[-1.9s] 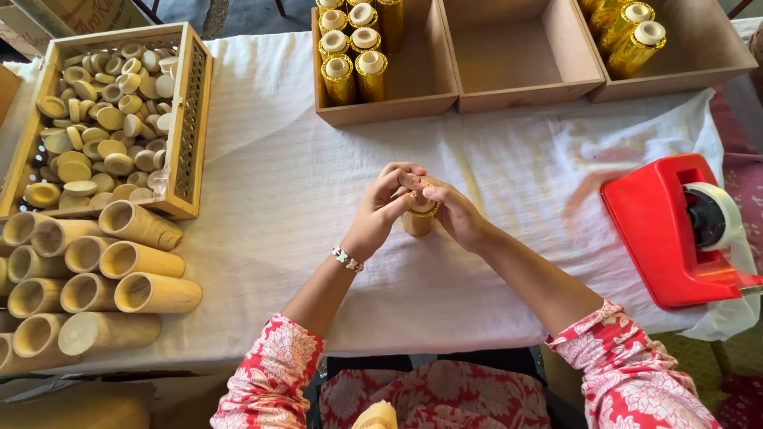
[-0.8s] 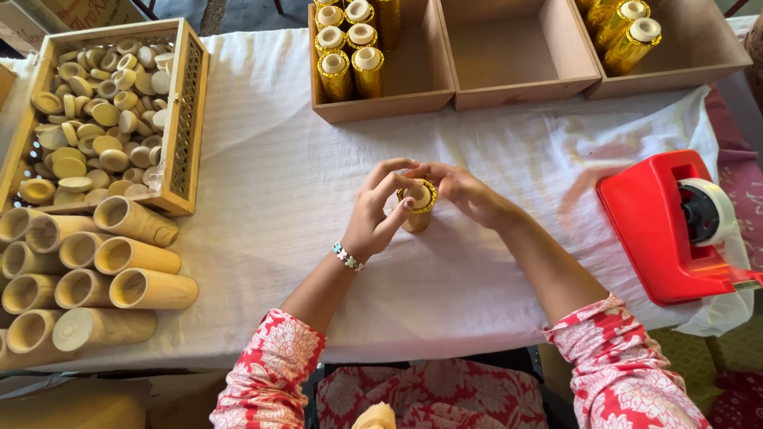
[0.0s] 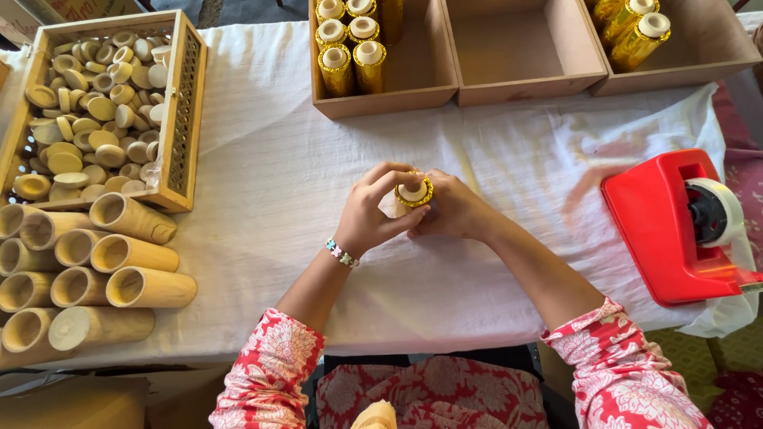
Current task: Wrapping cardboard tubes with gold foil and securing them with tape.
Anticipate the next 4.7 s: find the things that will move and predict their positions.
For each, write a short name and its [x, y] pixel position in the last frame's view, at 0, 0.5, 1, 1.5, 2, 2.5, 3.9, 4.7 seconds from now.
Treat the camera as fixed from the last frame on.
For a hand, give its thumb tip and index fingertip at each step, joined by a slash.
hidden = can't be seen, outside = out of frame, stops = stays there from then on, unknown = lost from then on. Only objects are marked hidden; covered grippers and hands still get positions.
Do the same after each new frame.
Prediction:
gold foil-wrapped tube: [412, 200] [413, 199] [414, 201] [418, 199] [432, 153] [428, 24] [399, 27] [390, 25]
left hand: [423, 210]/[419, 180] [427, 207]/[420, 179] [438, 226]/[436, 184] [422, 211]/[414, 162] [330, 147]/[362, 141] [343, 143]/[375, 148] [349, 147]/[379, 157] [347, 145]/[377, 155]
right hand: [411, 235]/[406, 195] [416, 230]/[412, 190] [419, 227]/[410, 195] [417, 232]/[412, 201] [414, 189]/[415, 143] [413, 60]/[433, 28] [406, 69]/[421, 32] [392, 51]/[380, 3]

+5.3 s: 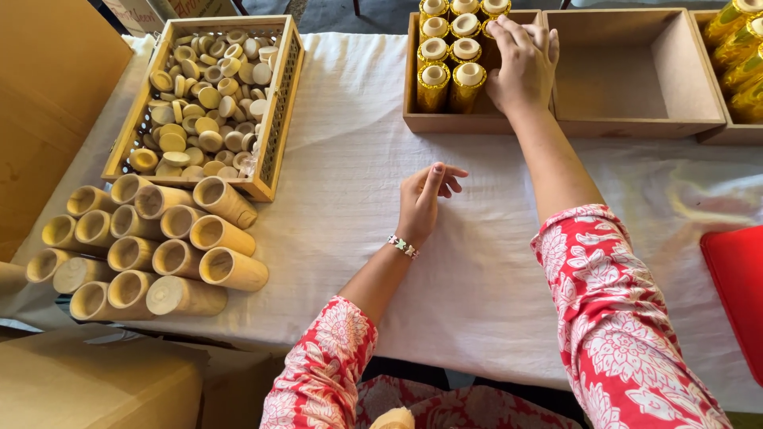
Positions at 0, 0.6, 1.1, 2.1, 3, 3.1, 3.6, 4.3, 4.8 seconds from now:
left hand: [438, 163]/[463, 177] [441, 161]/[465, 176] [441, 161]/[465, 175] [442, 160]/[466, 176] [442, 161]/[466, 176] [442, 161]/[465, 177] [445, 160]/[466, 176] [433, 157]/[456, 162] [440, 192]/[425, 174]
right hand: [502, 70]/[493, 24] [497, 76]/[497, 14] [492, 74]/[502, 9] [492, 71]/[497, 19] [489, 74]/[500, 19] [491, 72]/[504, 16] [525, 84]/[523, 54] [435, 263]/[439, 259] [444, 250]/[448, 250]

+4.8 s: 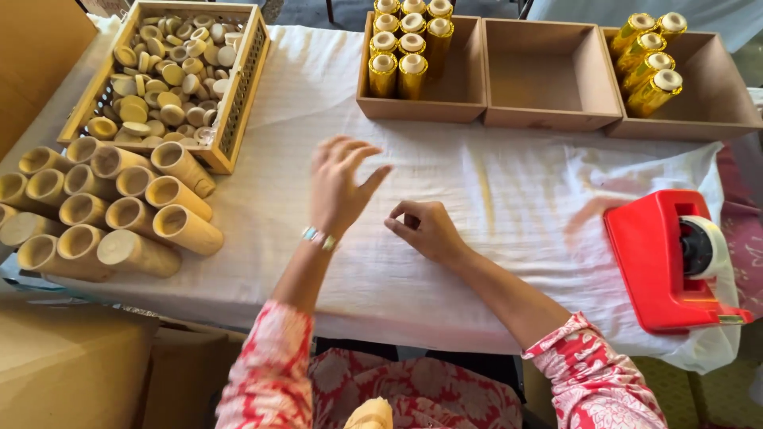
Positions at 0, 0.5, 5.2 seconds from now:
plain tan tube: [188, 230] [198, 245] [434, 184]
left hand: [385, 166]/[372, 150] [232, 247]/[205, 251] unknown
right hand: [389, 221]/[393, 222] [387, 225]/[390, 224] [407, 192]/[424, 180]

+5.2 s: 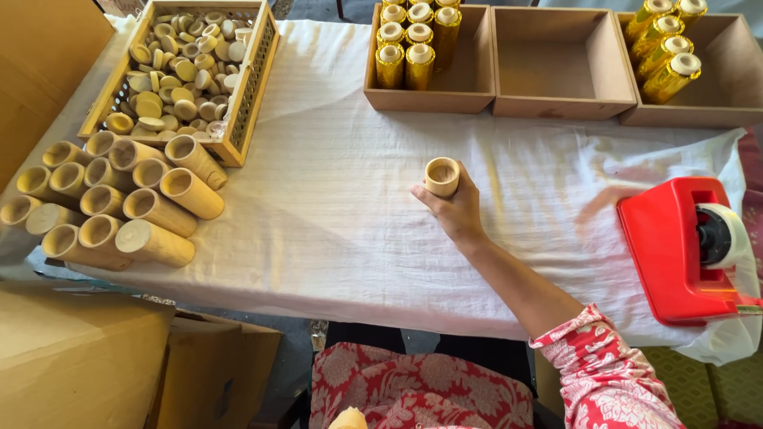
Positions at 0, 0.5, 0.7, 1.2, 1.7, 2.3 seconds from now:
plain tan tube: [441, 180] [442, 180] [442, 180] [444, 179] [502, 163] [558, 154]
gold and silver foil sheet: hidden hidden hidden [135, 319] [368, 159] [415, 163]
right hand: [414, 188]/[431, 175] [414, 188]/[432, 176] [414, 189]/[432, 175] [415, 188]/[433, 173] [479, 156]/[496, 146] [534, 141]/[557, 140]

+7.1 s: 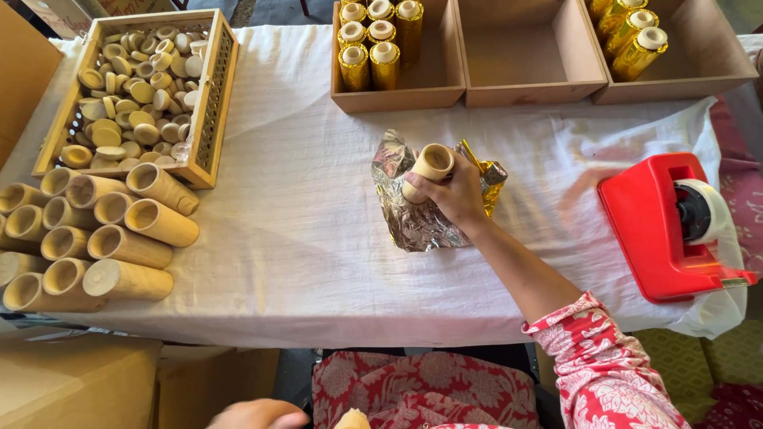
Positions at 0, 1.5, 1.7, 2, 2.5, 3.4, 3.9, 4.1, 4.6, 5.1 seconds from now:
plain tan tube: [427, 174] [432, 173] [429, 172] [428, 176] [473, 141] [458, 142] [467, 135] [479, 128] [472, 132] [469, 136]
gold and silver foil sheet: [432, 197] [432, 197] [432, 197] [432, 197] [432, 197] [437, 195] [430, 204] [431, 200] [420, 185] [416, 185]
right hand: [408, 178]/[421, 160] [413, 176]/[426, 161] [412, 176]/[430, 158] [409, 183]/[431, 159] [470, 141]/[498, 128] [450, 161]/[457, 131] [454, 149]/[473, 121] [466, 138]/[486, 112] [463, 143]/[477, 118] [457, 146]/[474, 121]

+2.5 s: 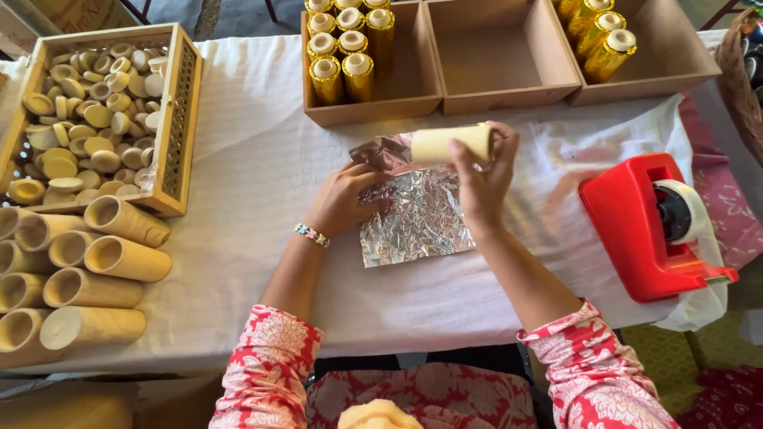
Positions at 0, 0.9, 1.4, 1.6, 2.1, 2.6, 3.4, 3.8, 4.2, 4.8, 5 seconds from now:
plain tan tube: [453, 145] [438, 147] [446, 139] [458, 131] [451, 136] [448, 139] [427, 158] [417, 168] [456, 160] [480, 174] [473, 144]
gold and silver foil sheet: [414, 203] [419, 200] [413, 209] [414, 205] [401, 190] [397, 190] [393, 181] [387, 173] [391, 169] [415, 166] [418, 169]
left hand: [390, 203]/[389, 180] [395, 218]/[392, 179] [396, 212]/[375, 173] [393, 210]/[380, 170] [404, 212]/[374, 186] [382, 215]/[403, 198] [390, 221]/[408, 191] [371, 201]/[389, 185] [394, 218]/[388, 177] [400, 234]/[393, 172] [403, 238]/[397, 175]
right hand: [450, 146]/[478, 131] [431, 167]/[436, 135] [434, 154]/[452, 123] [446, 142]/[464, 114] [443, 147]/[455, 121] [437, 151]/[452, 124] [425, 185]/[429, 141] [409, 198]/[416, 135] [465, 162]/[453, 139] [477, 184]/[480, 174] [468, 164]/[482, 140]

